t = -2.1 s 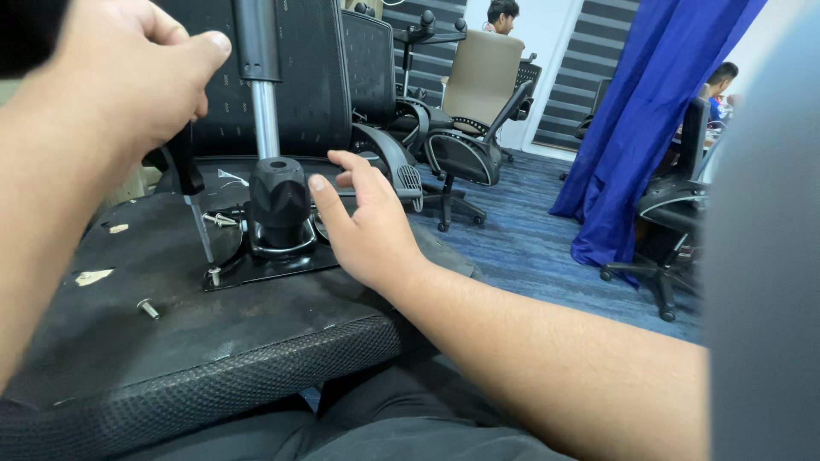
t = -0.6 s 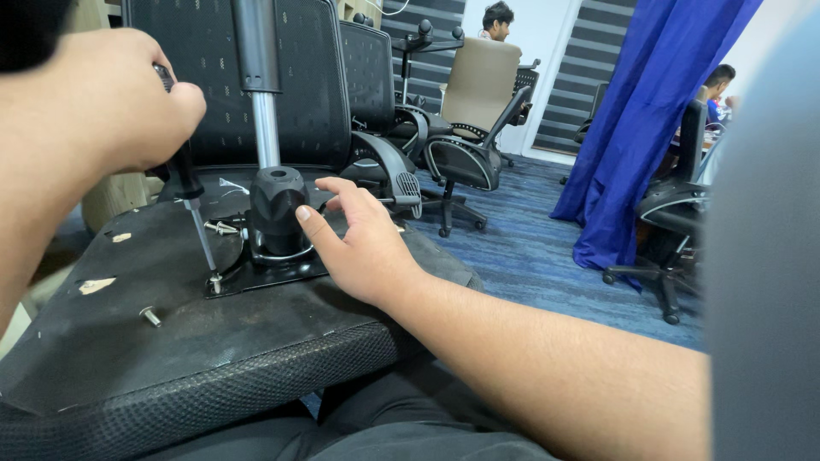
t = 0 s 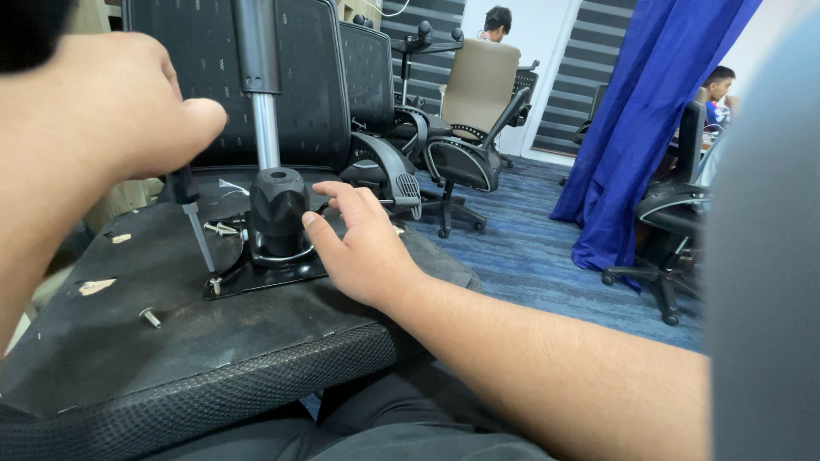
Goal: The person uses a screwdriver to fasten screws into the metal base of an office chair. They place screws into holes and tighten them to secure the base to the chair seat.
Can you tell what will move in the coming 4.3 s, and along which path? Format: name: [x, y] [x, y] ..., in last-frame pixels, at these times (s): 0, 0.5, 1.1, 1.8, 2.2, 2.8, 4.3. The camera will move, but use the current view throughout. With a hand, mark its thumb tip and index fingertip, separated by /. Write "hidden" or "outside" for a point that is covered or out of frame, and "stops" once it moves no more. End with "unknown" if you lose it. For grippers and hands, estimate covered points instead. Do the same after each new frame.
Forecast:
black-handled screwdriver: [181, 182] [182, 181] [189, 180] [206, 190] [197, 187] [191, 184] [161, 180]
left hand: [187, 120]/[152, 117] [187, 114]/[147, 109] [184, 113]/[161, 105] [214, 116]/[184, 82] [197, 108]/[178, 98] [206, 108]/[155, 96] [173, 91]/[131, 112]
right hand: [309, 224]/[318, 187] [304, 224]/[317, 187] [305, 223]/[318, 188] [306, 227]/[314, 192] [307, 229]/[313, 194] [306, 229]/[312, 203] outside/[433, 23]

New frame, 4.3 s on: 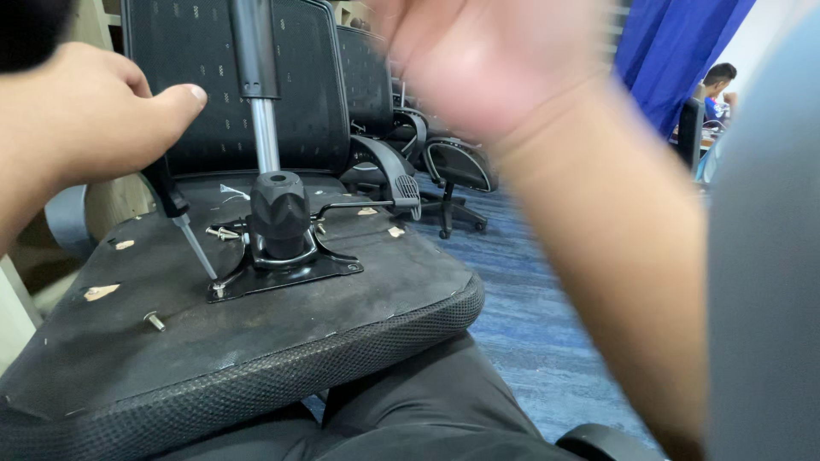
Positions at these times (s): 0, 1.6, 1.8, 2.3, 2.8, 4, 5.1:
black-handled screwdriver: [164, 187] [177, 191] [174, 191] [177, 192] [192, 195] [193, 188] [198, 200]
left hand: [175, 98]/[133, 120] [178, 129]/[143, 125] [181, 120]/[140, 119] [171, 129]/[151, 117] [195, 123]/[165, 123] [197, 119]/[172, 117] [204, 131]/[172, 118]
right hand: outside/[430, 26] outside/[405, 16] [351, 116]/[336, 180] [326, 213]/[321, 246] [325, 214]/[320, 245] [319, 223]/[318, 254] [315, 231]/[318, 253]

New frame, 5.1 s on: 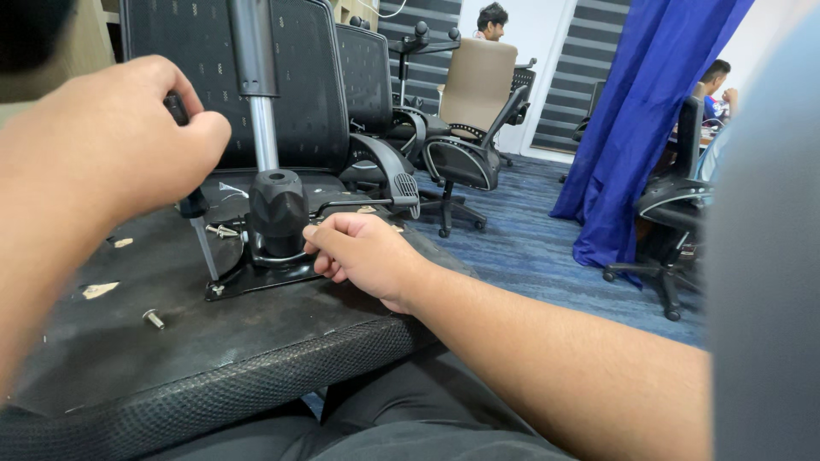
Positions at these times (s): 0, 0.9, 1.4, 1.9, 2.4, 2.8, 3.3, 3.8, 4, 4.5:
left hand: [196, 131]/[164, 117] [196, 136]/[158, 126] [190, 125]/[153, 122] [195, 142]/[174, 126] [195, 151]/[176, 126] [194, 151]/[170, 135] [206, 150]/[156, 112] [188, 140]/[141, 132] [180, 130]/[139, 99] [199, 130]/[152, 100]

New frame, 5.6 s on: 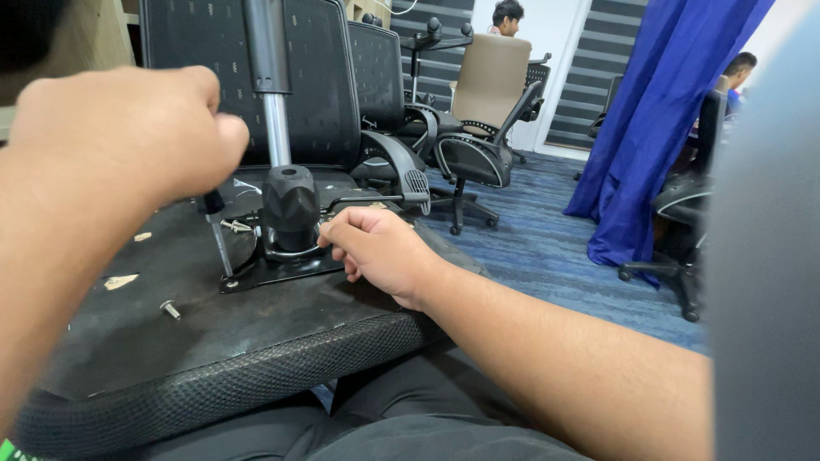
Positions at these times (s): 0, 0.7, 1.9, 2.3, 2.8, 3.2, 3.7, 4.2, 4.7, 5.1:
black-handled screwdriver: [211, 200] [213, 189] [223, 187] [205, 187] [210, 184] [209, 185] [201, 184] [189, 189] [206, 187] [213, 188]
left hand: [215, 129]/[189, 115] [225, 115]/[194, 117] [238, 141]/[218, 105] [217, 123]/[183, 117] [221, 130]/[211, 121] [225, 113]/[200, 114] [204, 130]/[175, 103] [197, 129]/[159, 127] [216, 139]/[200, 115] [213, 150]/[213, 133]

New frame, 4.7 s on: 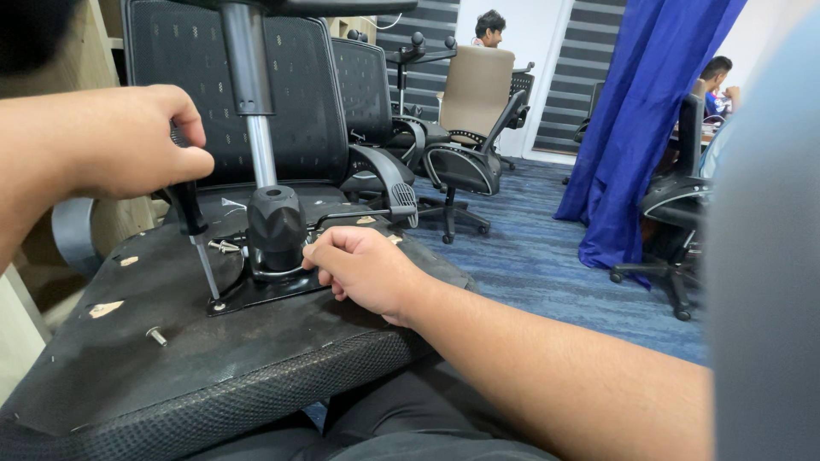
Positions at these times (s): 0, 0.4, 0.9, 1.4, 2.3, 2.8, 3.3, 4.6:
black-handled screwdriver: [190, 213] [196, 214] [190, 215] [201, 212] [311, 221] [371, 234] [375, 224] [377, 214]
left hand: [198, 165]/[182, 142] [195, 177]/[195, 159] [194, 150]/[176, 138] [218, 148]/[202, 140] [315, 185]/[286, 161] [350, 297]/[329, 212] [253, 290]/[227, 224] [225, 249]/[217, 243]
right hand: [309, 250]/[311, 269] [310, 250]/[311, 270] [308, 249]/[312, 270] [308, 248]/[312, 268] [305, 260]/[328, 194] [320, 239]/[320, 248] [330, 225]/[333, 231] [342, 209]/[336, 218]

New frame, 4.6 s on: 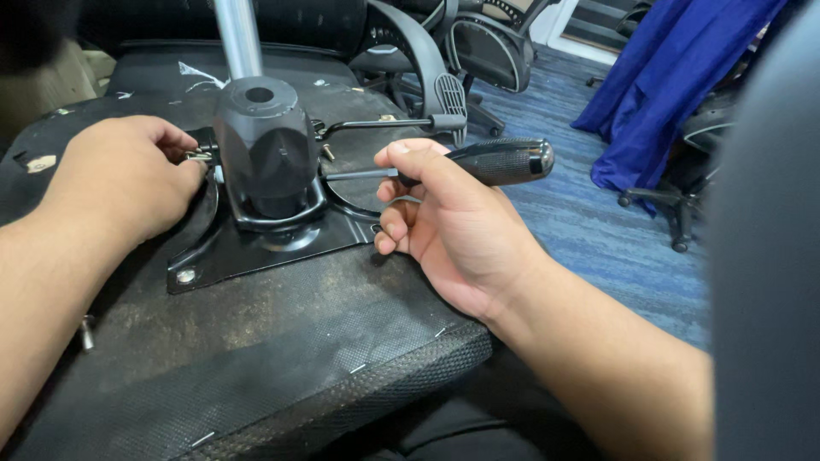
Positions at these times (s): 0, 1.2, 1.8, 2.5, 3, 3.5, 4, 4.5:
black-handled screwdriver: [455, 165] [492, 171] [498, 165] [489, 164] [491, 165] [492, 165] stops
silver screw: [199, 155] [210, 99] [386, 222] hidden hidden hidden hidden [365, 224]
left hand: [195, 168]/[182, 158] [197, 113]/[190, 102] [364, 218]/[393, 204] [362, 216]/[411, 195] [371, 218]/[409, 199] [382, 212]/[404, 199] [382, 219]/[383, 201] [376, 234]/[387, 215]
right hand: [399, 151]/[384, 160] [467, 127]/[435, 152] [472, 121]/[441, 148] [463, 120]/[434, 151] [460, 121]/[433, 154] [465, 121]/[435, 153] [465, 128]/[438, 155] [466, 128]/[439, 155]

